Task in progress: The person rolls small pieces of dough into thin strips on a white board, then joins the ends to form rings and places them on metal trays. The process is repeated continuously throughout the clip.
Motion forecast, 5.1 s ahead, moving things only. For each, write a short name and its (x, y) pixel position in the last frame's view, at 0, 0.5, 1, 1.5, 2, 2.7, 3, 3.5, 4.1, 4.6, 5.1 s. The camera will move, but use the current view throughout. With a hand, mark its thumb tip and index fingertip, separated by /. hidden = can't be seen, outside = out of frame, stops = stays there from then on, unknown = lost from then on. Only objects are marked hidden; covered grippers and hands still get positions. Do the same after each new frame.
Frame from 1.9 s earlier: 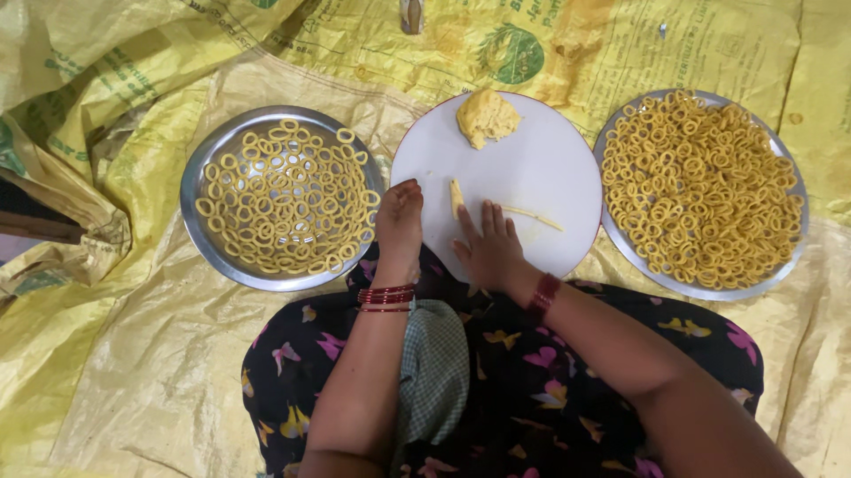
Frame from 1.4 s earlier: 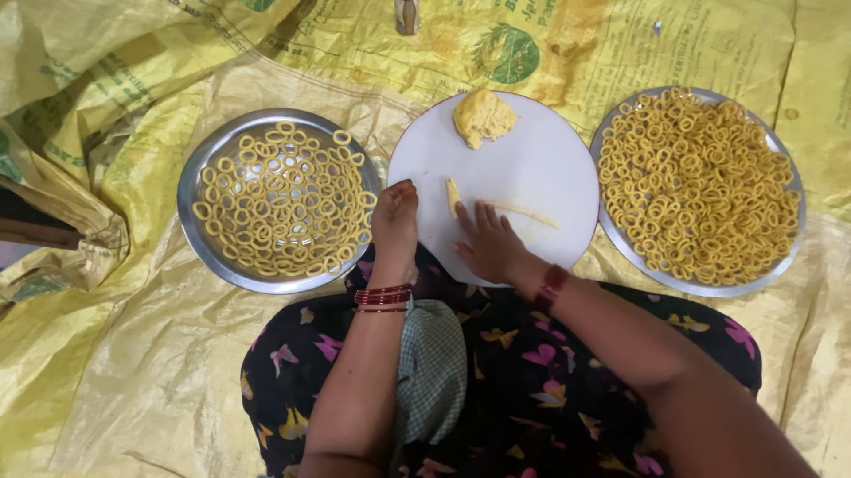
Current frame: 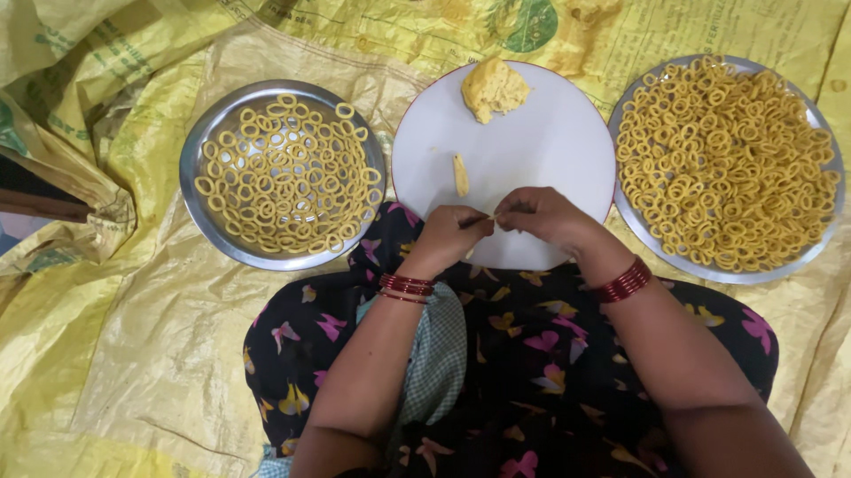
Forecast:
thin dough strip / ring: (492, 219) (479, 218) (496, 209) (491, 211) (491, 207) (477, 203) (477, 201) (475, 200) (478, 206) (235, 200) hidden
left hand: (490, 227)/(489, 228) (468, 195)/(480, 196) (479, 206)/(489, 208) (482, 210)/(492, 215) (480, 208)/(487, 211) (471, 204)/(481, 202) (459, 192)/(474, 195) (474, 203)/(484, 200) (460, 186)/(484, 196) (250, 194)/(240, 195) (278, 174)/(265, 181)
right hand: (502, 222)/(499, 218) (504, 228)/(492, 220) (511, 200)/(503, 190) (499, 209)/(487, 185) (500, 203)/(494, 192) (495, 214)/(480, 199) (524, 202)/(516, 189) (564, 167)/(576, 146) (570, 170)/(582, 150) (581, 163)/(591, 144) (568, 179)/(569, 165)

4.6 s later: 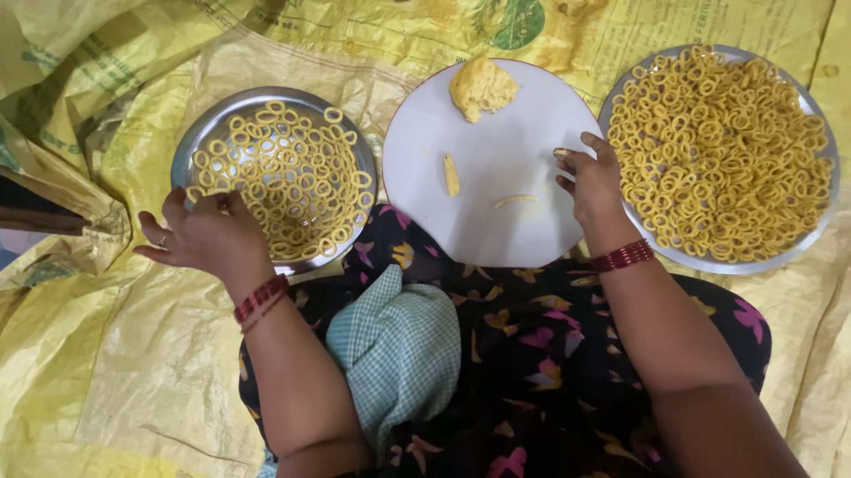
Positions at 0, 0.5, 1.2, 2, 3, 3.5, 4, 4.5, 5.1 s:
short thin dough strip / ring: (513, 199) (513, 199) (513, 199) (501, 194) (479, 205) (471, 216) (473, 221) (467, 207) (254, 187)
left hand: (237, 198)/(227, 199) (264, 177)/(251, 184) (389, 189)/(380, 195) (455, 207)/(456, 200) (468, 213)/(467, 194) (468, 220)/(462, 189) (464, 215)/(467, 194) (439, 189)/(458, 186) (272, 179)/(258, 172)
right hand: (572, 158)/(582, 137) (560, 173)/(561, 160) (566, 166)/(569, 158) (510, 188)/(499, 180) (492, 199)/(486, 193) (494, 216)/(473, 206) (512, 200)/(493, 181) (558, 164)/(550, 157) (561, 174)/(559, 167)

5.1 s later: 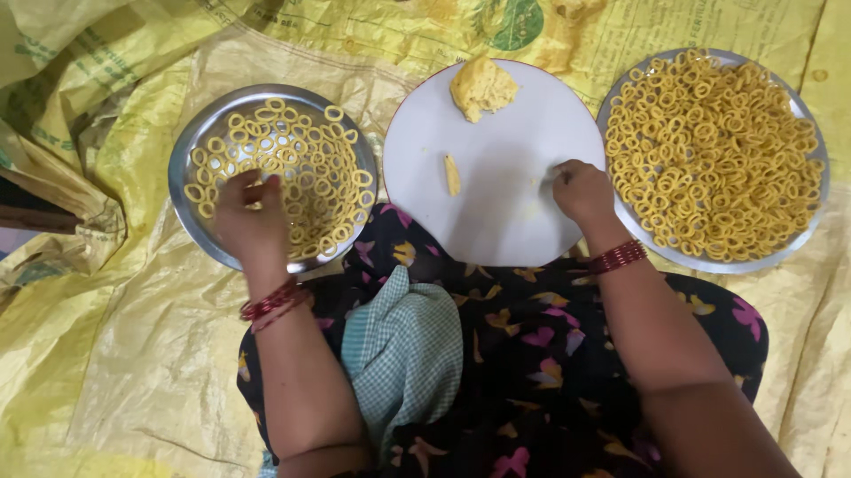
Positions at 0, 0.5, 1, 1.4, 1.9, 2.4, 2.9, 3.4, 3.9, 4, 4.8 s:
short thin dough strip / ring: (255, 190) (225, 200) hidden hidden hidden hidden hidden hidden hidden hidden hidden
elongated yellow dough piece: (452, 174) (452, 174) (449, 174) (511, 167) (525, 198) (516, 195) (542, 175) (504, 215) (481, 219) (481, 221) (531, 175)
left hand: (273, 182)/(259, 175) (236, 184)/(224, 183) (286, 179)/(271, 171) (289, 176)/(271, 168) (344, 177)/(343, 167) (438, 213)/(431, 197) (426, 198)/(418, 189) (429, 201)/(424, 185) (485, 237)/(480, 176) (487, 234)/(483, 174) (449, 192)/(442, 181)
right hand: (560, 177)/(558, 170) (537, 184)/(541, 179) (450, 191)/(463, 185) (525, 172)/(525, 181) (573, 172)/(574, 176) (487, 230)/(517, 190) (525, 176)/(568, 145) (524, 206)/(541, 204) (497, 220)/(492, 215) (497, 217)/(490, 215) (536, 166)/(530, 173)

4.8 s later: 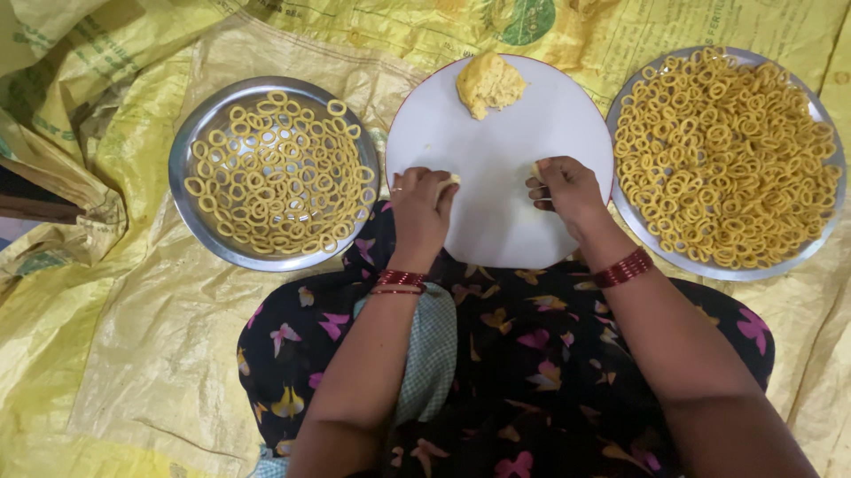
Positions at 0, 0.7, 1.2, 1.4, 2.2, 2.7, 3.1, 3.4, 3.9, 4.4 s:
elongated yellow dough piece: (536, 173) (530, 177) (526, 180) hidden hidden hidden (517, 180) hidden hidden hidden
left hand: (453, 187)/(446, 177) (437, 187)/(438, 176) (432, 189)/(435, 179) (433, 188)/(436, 181) (424, 178)/(432, 181) (441, 194)/(442, 191) (441, 194)/(439, 197) (430, 185)/(429, 187) (429, 180)/(426, 193) (428, 176)/(425, 201)
right hand: (542, 164)/(536, 170) (517, 204)/(522, 190) (506, 179)/(543, 145) (490, 207)/(523, 169) (464, 249)/(489, 209) (465, 243)/(492, 198) (490, 193)/(526, 151) (463, 249)/(481, 201) (460, 252)/(481, 199) (469, 230)/(488, 183)

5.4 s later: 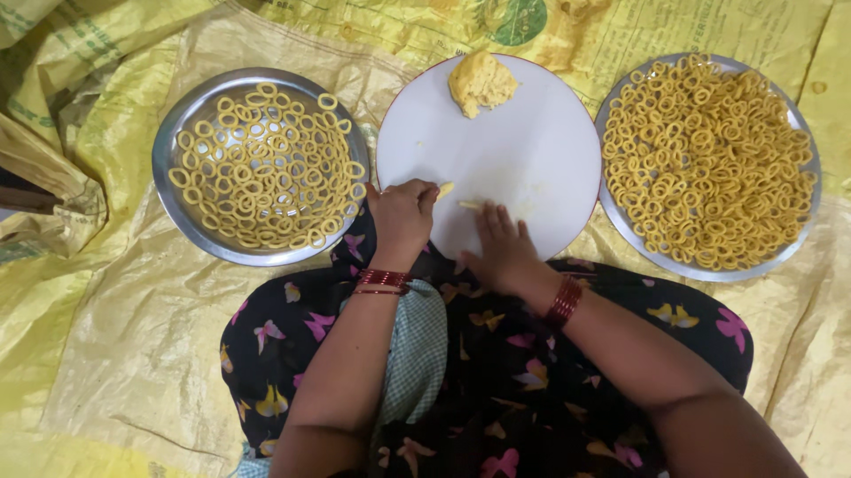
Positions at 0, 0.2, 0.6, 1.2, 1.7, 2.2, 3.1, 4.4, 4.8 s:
elongated yellow dough piece: (480, 207) (498, 191) (486, 199) (490, 188) (510, 183) (504, 187) (519, 177) (508, 175) (512, 169)
left hand: (434, 193)/(434, 196) (441, 196)/(433, 200) (440, 185)/(430, 195) (424, 178)/(417, 197) (419, 173)/(412, 205) (403, 169)/(403, 189) (421, 177)/(420, 180) (411, 170)/(410, 200) (401, 169)/(401, 183)
right hand: (463, 255)/(483, 209) (485, 206)/(511, 166) (475, 255)/(497, 205) (475, 232)/(502, 188) (518, 220)/(552, 172) (484, 238)/(519, 195) (512, 199)/(550, 163) (478, 209)/(511, 169) (483, 196)/(523, 158)

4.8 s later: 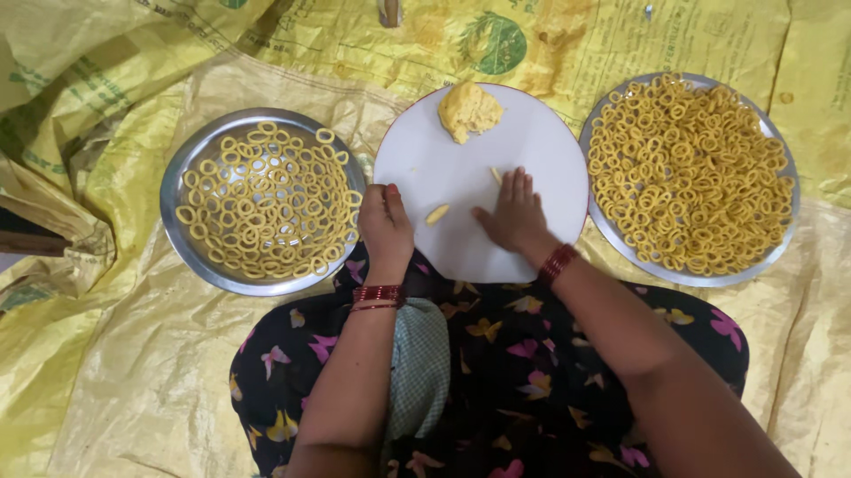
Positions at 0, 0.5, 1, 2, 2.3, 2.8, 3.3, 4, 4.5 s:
elongated yellow dough piece: (501, 182) (508, 182) (503, 208) (506, 212) (527, 187) (521, 202) (518, 201) (522, 194) (520, 193)
left hand: (394, 187)/(394, 200) (411, 196)/(408, 191) (414, 194)/(408, 195) (408, 192)/(402, 196) (407, 189)/(404, 198) (408, 199)/(407, 195) (420, 199)/(408, 201) (410, 191)/(407, 204) (407, 192)/(402, 201)
right hand: (474, 209)/(511, 171) (486, 195)/(523, 166) (452, 230)/(482, 193) (453, 222)/(472, 183) (482, 178)/(511, 144) (466, 200)/(489, 161) (471, 225)/(501, 185) (477, 210)/(506, 172) (487, 215)/(519, 181)

